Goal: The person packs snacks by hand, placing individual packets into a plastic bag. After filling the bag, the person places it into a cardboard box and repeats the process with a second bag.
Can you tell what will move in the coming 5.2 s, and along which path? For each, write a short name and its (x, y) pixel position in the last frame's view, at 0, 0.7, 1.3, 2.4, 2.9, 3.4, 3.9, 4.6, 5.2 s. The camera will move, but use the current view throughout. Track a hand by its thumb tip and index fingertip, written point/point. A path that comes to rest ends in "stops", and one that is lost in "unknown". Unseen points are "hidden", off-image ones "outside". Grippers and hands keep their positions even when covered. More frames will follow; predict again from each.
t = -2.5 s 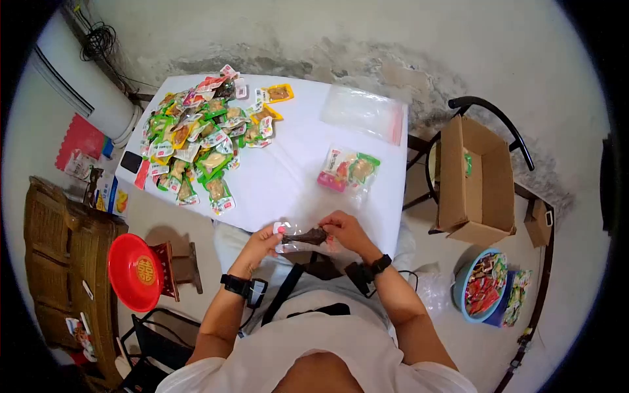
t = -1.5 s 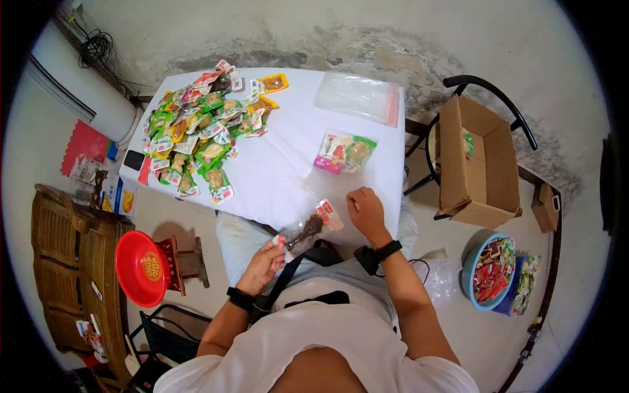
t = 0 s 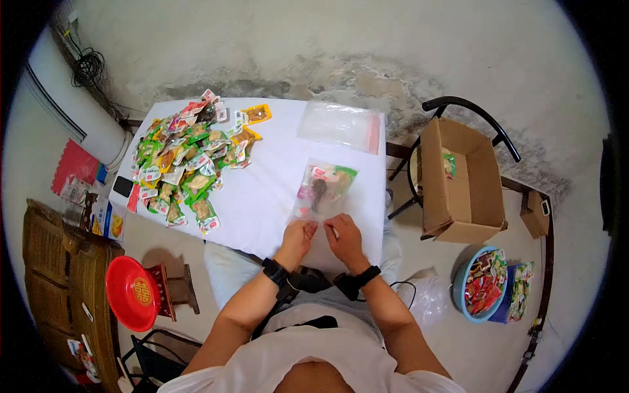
dark meat snack packet: (316, 194) (315, 187) (313, 178) hidden (319, 180) stops
yellow snack packet: (243, 136) (243, 136) (243, 136) (254, 122) (288, 229) (285, 259) (290, 261) (316, 218) (335, 194)
left hand: (310, 222)/(309, 220) (310, 195)/(311, 197) (271, 224)/(271, 220) (277, 229)/(273, 217) (261, 224)/(267, 216) (277, 263)/(281, 257) (281, 266)/(285, 259) (308, 223)/(312, 215) (327, 209)/(325, 195)
right hand: (327, 224)/(328, 222) (325, 228)/(325, 225) (307, 175)/(307, 167) (261, 122)/(261, 120) (301, 223)/(298, 222) (329, 240)/(334, 227) (332, 229)/(333, 228) (330, 224)/(331, 220) (332, 227)/(332, 217)

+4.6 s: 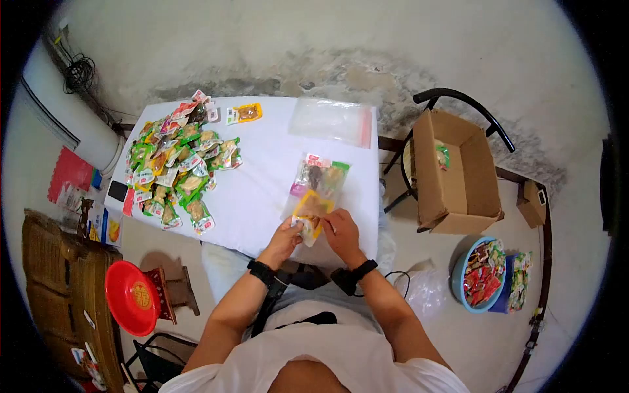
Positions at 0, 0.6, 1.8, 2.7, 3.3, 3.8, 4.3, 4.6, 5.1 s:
clear plastic zip bag: (317, 189) (318, 186) (318, 186) (319, 193) (319, 190) (313, 196) (307, 203) (298, 203) (298, 205)
yellow snack packet: (310, 214) (328, 190) (331, 174) (332, 181) (332, 181) hidden hidden hidden hidden
left hand: (302, 220)/(306, 211) (321, 205)/(318, 191) (317, 219)/(314, 201) (291, 229)/(296, 218) (288, 218)/(292, 215) (272, 187)/(275, 184) (265, 192)/(266, 191) (271, 190)/(271, 190) (278, 185)/(278, 179)
right hand: (323, 219)/(324, 216) (326, 223)/(326, 213) (328, 198)/(328, 196) (343, 232)/(342, 230) (345, 221)/(345, 218) (353, 182)/(350, 177) (346, 184)/(346, 182) (310, 201)/(308, 173) (292, 190)/(297, 190)

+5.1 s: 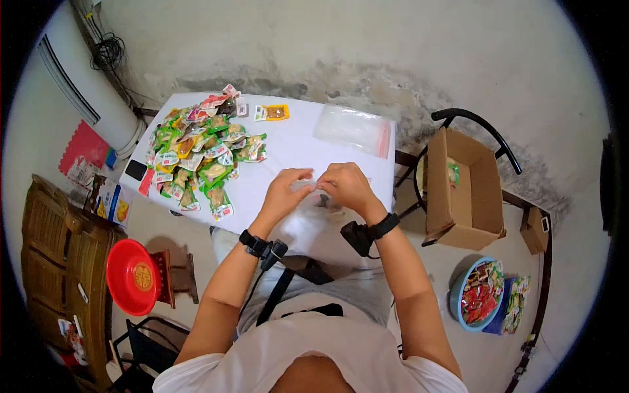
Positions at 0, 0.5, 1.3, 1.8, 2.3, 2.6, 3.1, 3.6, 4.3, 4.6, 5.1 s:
clear plastic zip bag: (320, 199) (333, 201) (323, 206) (397, 193) (490, 174) (450, 191) (451, 192) (453, 195) (455, 201) stops
green snack packet: (219, 200) (219, 200) (219, 200) (219, 200) (219, 200) (219, 200) (219, 200) (219, 200) (218, 199) (252, 195) (261, 192)
left hand: (307, 177)/(307, 172) (310, 187)/(311, 184) (306, 190)/(309, 189) (300, 195)/(305, 194) (308, 221)/(310, 218) (307, 221)/(309, 219) (309, 219)/(312, 216) (310, 221)/(311, 218) (230, 206)/(207, 193) (257, 205)/(243, 187) (266, 201)/(252, 183)
right hand: (319, 183)/(323, 184) (361, 187)/(361, 184) (335, 191)/(336, 188) (415, 165)/(407, 169) (496, 157)/(497, 163) (457, 181)/(455, 185) (443, 194)/(441, 194) (445, 165)/(444, 163) (333, 219)/(331, 203) (333, 215)/(333, 203) (375, 155)/(379, 144)

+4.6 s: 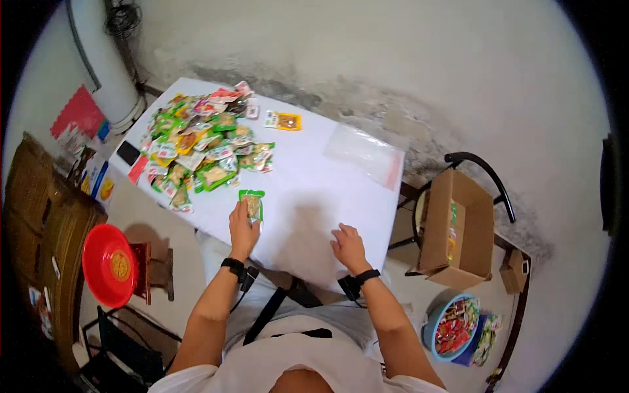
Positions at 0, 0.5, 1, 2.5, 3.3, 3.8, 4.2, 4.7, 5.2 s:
clear plastic zip bag: hidden (365, 152) (359, 155) (337, 217) (330, 219) (335, 218) (330, 222) (328, 214) (326, 220)
left hand: (256, 220)/(244, 198) (267, 217)/(255, 196) (266, 219)/(256, 197) (312, 241)/(310, 236) (307, 238)/(310, 240) (303, 238)/(304, 239) (312, 236)/(312, 237) (276, 232)/(268, 225) (255, 218)/(250, 216)
right hand: (333, 242)/(334, 229) (383, 187)/(389, 176) (378, 183)/(380, 182) (326, 240)/(326, 241) (321, 244)/(322, 244) (349, 231)/(351, 229) (341, 235)/(341, 227) (335, 242)/(335, 240) (327, 241)/(328, 238)

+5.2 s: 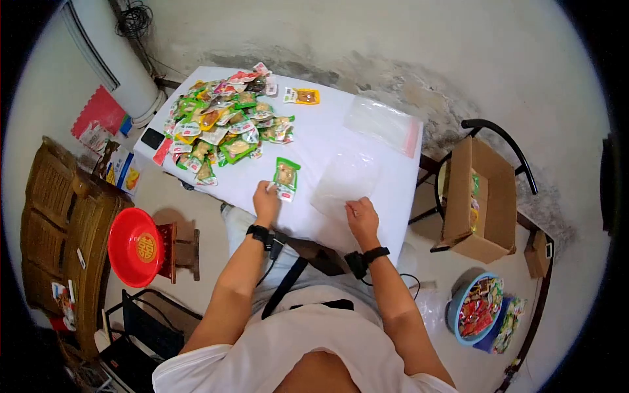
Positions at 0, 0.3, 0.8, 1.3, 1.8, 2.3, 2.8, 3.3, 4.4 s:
clear plastic zip bag: (346, 185) (346, 184) (351, 182) (355, 188) (351, 187) (351, 185) (350, 182) (356, 179) (361, 176)
green snack packet: (285, 179) (287, 195) (330, 206) (350, 204) (351, 203) (356, 195) (360, 185) (361, 182) (369, 178)
left hand: (277, 186)/(272, 185) (269, 197)/(268, 196) (318, 207)/(319, 205) (318, 216)/(314, 203) (321, 211)/(321, 202) (324, 210)/(324, 208) (325, 212)/(325, 210) (352, 210)/(358, 199) (366, 200)/(371, 186)
right hand: (348, 205)/(349, 203) (345, 202)/(346, 201) (344, 204)/(344, 203) (335, 232)/(335, 225) (336, 224)/(337, 218) (347, 217)/(353, 208) (353, 203)/(356, 202) (360, 207)/(361, 201) (370, 217)/(374, 198)

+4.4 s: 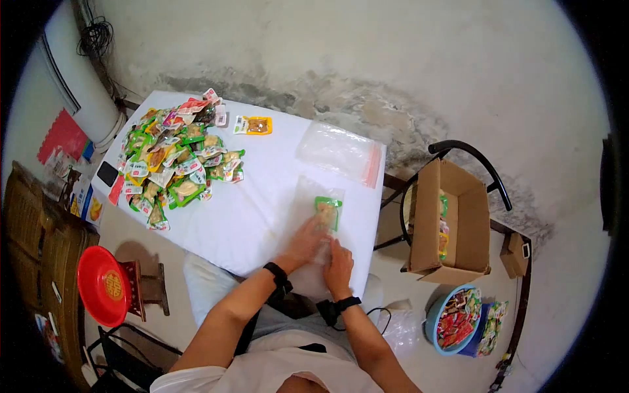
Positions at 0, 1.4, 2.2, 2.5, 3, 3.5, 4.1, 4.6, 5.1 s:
green snack packet: (326, 215) (338, 206) stops
green snack packet: (217, 166) (217, 166) (217, 166) (215, 172) (234, 203) (260, 227) (294, 262) (296, 246) (308, 239)
left hand: (324, 239)/(328, 225) (329, 227)/(333, 211) (249, 202)/(246, 186) (231, 187)/(226, 172) (217, 217)/(221, 207) (239, 238)/(245, 229) (272, 272)/(281, 265) (282, 263)/(282, 250) (298, 256)/(295, 243)
right hand: (330, 258)/(333, 238) (325, 261)/(326, 244) (325, 259)/(328, 244) (323, 262)/(326, 245) (324, 262)/(326, 246) (322, 261)/(326, 250) stops

